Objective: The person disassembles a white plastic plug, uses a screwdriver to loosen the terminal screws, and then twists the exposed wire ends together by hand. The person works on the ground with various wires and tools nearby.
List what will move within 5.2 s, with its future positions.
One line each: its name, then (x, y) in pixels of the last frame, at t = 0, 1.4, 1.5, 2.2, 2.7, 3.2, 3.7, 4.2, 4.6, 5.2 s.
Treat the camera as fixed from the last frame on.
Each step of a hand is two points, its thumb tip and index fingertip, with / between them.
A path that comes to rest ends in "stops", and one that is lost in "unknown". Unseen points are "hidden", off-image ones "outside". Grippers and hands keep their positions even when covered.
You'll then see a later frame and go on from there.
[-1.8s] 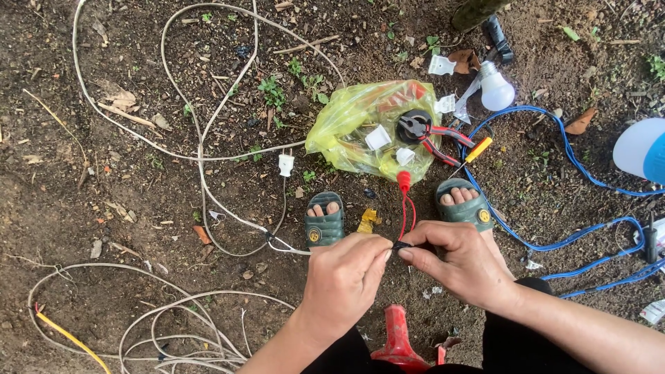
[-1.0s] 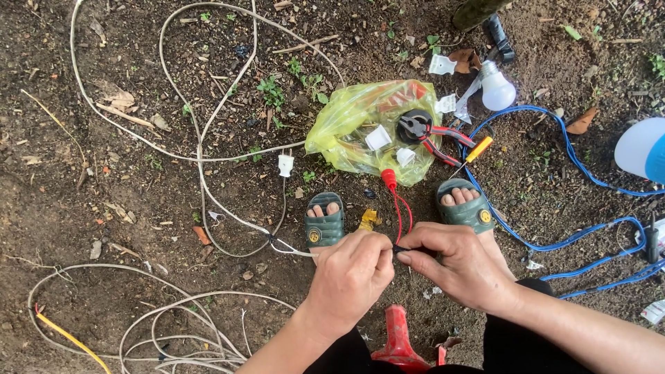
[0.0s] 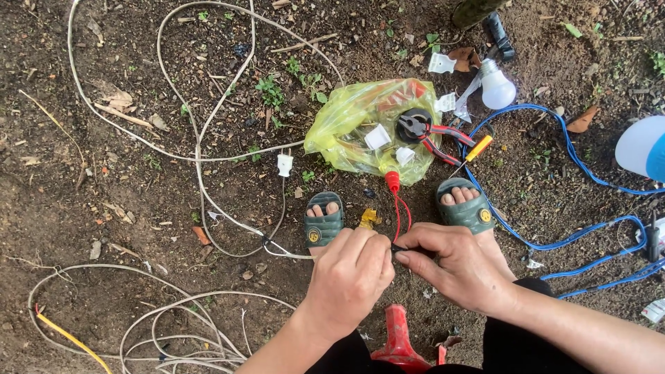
red lamp socket with red wires: (393, 182) (397, 179) (403, 178) (398, 183) (387, 176) (394, 188) (398, 159) (396, 178) (394, 185) (405, 186)
piece of black electrical tape: (398, 248) (395, 238) (394, 238) (392, 241) (398, 235) (395, 234) (393, 233) (496, 145) (554, 126) (502, 132)
left hand: (381, 241)/(382, 253) (384, 231)/(384, 231) (378, 228)/(383, 230) (381, 227)/(383, 234) (359, 217)/(371, 225) (385, 237)/(380, 238) (380, 224)/(385, 228) (373, 237)/(374, 201) (376, 235)/(379, 206) (375, 237)/(380, 205)
right hand: (397, 258)/(395, 253) (398, 247)/(396, 243) (402, 241)/(393, 242) (403, 246)/(391, 248) (409, 242)/(396, 239) (396, 257)/(389, 247) (405, 242)/(397, 229) (507, 146)/(524, 131) (559, 134)/(556, 124) (432, 213)/(425, 204)

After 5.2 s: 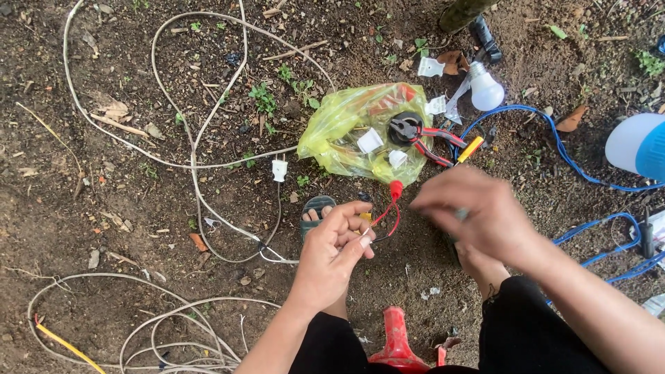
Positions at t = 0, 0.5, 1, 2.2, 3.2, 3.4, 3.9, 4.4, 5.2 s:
red lamp socket with red wires: (396, 190) (387, 223) (390, 223) (444, 199) (418, 184) (419, 167) (408, 231) (411, 232) (413, 197)
long white electrical cable: (226, 222) (223, 225) (227, 221) (235, 221) (236, 218) (237, 220) (239, 219) (240, 219) (219, 228)
piece of black electrical tape: hidden (384, 240) (388, 241) (393, 238) (399, 237) (395, 236) (399, 237) (401, 239) (400, 253)
left hand: (368, 241)/(372, 209) (375, 244)/(379, 228) (381, 246)/(384, 241) (388, 247)/(390, 248) (392, 242)/(387, 247) (391, 247)/(390, 249) (393, 246)/(391, 249) (394, 246)/(392, 246) (386, 248)/(387, 257)
right hand: (423, 216)/(416, 207) (394, 242)/(391, 239) (398, 241)/(396, 240) (400, 234)/(397, 236) (397, 241)/(397, 240) (399, 232)/(398, 228) (397, 242)/(394, 241) (397, 243)/(395, 241) (404, 262)/(402, 256)

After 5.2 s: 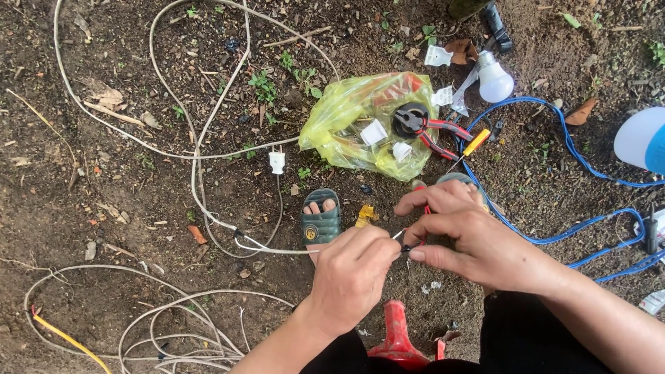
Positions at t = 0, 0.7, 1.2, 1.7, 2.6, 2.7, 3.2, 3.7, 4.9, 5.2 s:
red lamp socket with red wires: (420, 190) (453, 198) (415, 158) (432, 167) (420, 179) (416, 187) (412, 181) (408, 171) (411, 174) (440, 190)
long white electrical cable: (218, 221) (229, 217) (219, 220) (228, 217) (202, 216) (202, 216) (216, 223) (211, 221) (217, 220) (229, 215)
piece of black electrical tape: (406, 248) (406, 244) (405, 241) (402, 252) hidden hidden hidden (396, 236) stops
left hand: (392, 243)/(393, 252) (402, 244)/(399, 243) (393, 241)/(389, 241) (395, 250)/(402, 252) (390, 246)/(391, 240) (388, 246)/(389, 241) (391, 238)/(385, 236) (391, 232)/(387, 233) (393, 235)/(387, 235) (390, 236)/(393, 236)
right hand: (410, 257)/(407, 251) (417, 246)/(416, 264) (422, 239)/(419, 226) (426, 244)/(412, 243) (400, 248)/(411, 238) (402, 245)/(412, 241) (424, 241)/(401, 228) (406, 240)/(407, 234) (429, 238)/(404, 226) (412, 244)/(409, 233)

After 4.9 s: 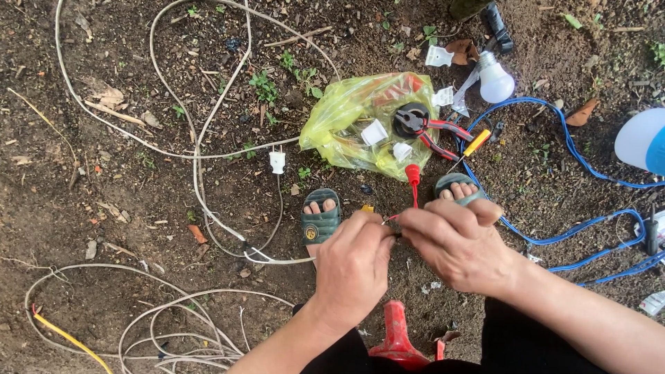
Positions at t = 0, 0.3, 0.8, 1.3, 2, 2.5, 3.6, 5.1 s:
red lamp socket with red wires: (412, 175) (442, 191) (427, 177) (396, 137) (448, 160) (446, 174) (422, 191) (416, 175)
long white electrical cable: (218, 220) (231, 215) (235, 215) (229, 215) (226, 218) (233, 217) stops
right hand: (431, 239)/(406, 226) (413, 245)/(410, 234) (414, 243)/(407, 241) (402, 245)/(401, 211) (406, 233)/(407, 224) (418, 235)/(411, 232) (402, 246)/(413, 238) (413, 256)/(402, 245)

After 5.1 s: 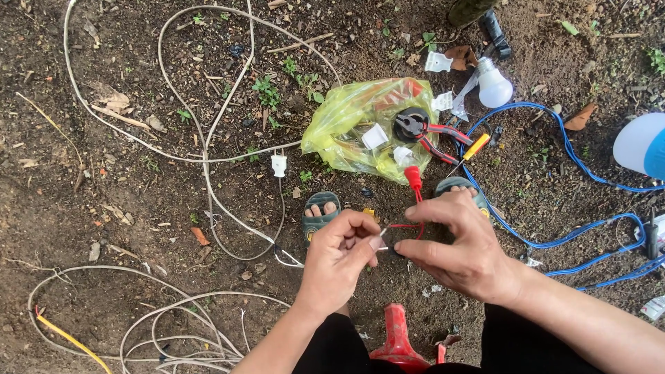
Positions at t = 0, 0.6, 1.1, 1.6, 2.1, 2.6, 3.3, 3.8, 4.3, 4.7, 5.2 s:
red lamp socket with red wires: (414, 178) (405, 181) (405, 198) (420, 238) (428, 206) (409, 210) (434, 221) (419, 195) (401, 184) (406, 194) (411, 199)
long white electrical cable: (233, 216) (225, 221) (225, 221) (230, 218) (223, 220) (219, 224) (220, 223) (217, 224) (219, 218) stops
piece of black electrical tape: hidden hidden (395, 243) (405, 261) (406, 256) (405, 254) (393, 257) (394, 244) (401, 245) (406, 245) (408, 237)
left hand: (382, 242)/(379, 235) (389, 251)/(391, 250) (391, 245)/(393, 239) (399, 260)/(395, 257) (388, 249)/(387, 249) (384, 244)/(385, 248) (396, 259)/(391, 253) (383, 232)/(386, 230) (406, 238)/(408, 224) (395, 237)/(394, 241) (395, 243)/(398, 246)
right hand: (410, 257)/(399, 246) (396, 251)/(398, 233) (397, 247)/(404, 238) (430, 279)/(410, 269) (447, 237)/(441, 229) (429, 236)/(425, 237) (414, 264)/(414, 260) (414, 254)/(408, 245) (412, 243)/(407, 241) (419, 239)/(413, 246) (414, 241)/(422, 252)

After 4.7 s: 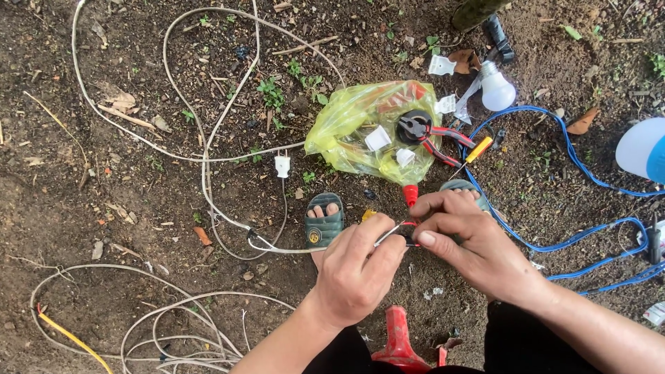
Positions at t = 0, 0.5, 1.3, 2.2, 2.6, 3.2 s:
red lamp socket with red wires: (410, 194) (415, 199) (442, 188) (427, 190) (408, 197) (403, 212)
long white electrical cable: (224, 215) (226, 212) (229, 215) (241, 209) (237, 214) (231, 218)
piece of black electrical tape: (410, 245) (411, 238) (410, 235) (407, 243) (406, 248) (410, 229)
left hand: (400, 237)/(398, 240) (400, 242)/(403, 246) (400, 239)/(396, 236) (395, 257)/(394, 255) (400, 255)/(404, 244) (399, 236)/(394, 238)
right hand: (423, 239)/(416, 246) (418, 242)/(425, 252) (422, 236)/(423, 231) (410, 248)/(412, 247) (407, 255)/(409, 243) (414, 232)/(414, 232)

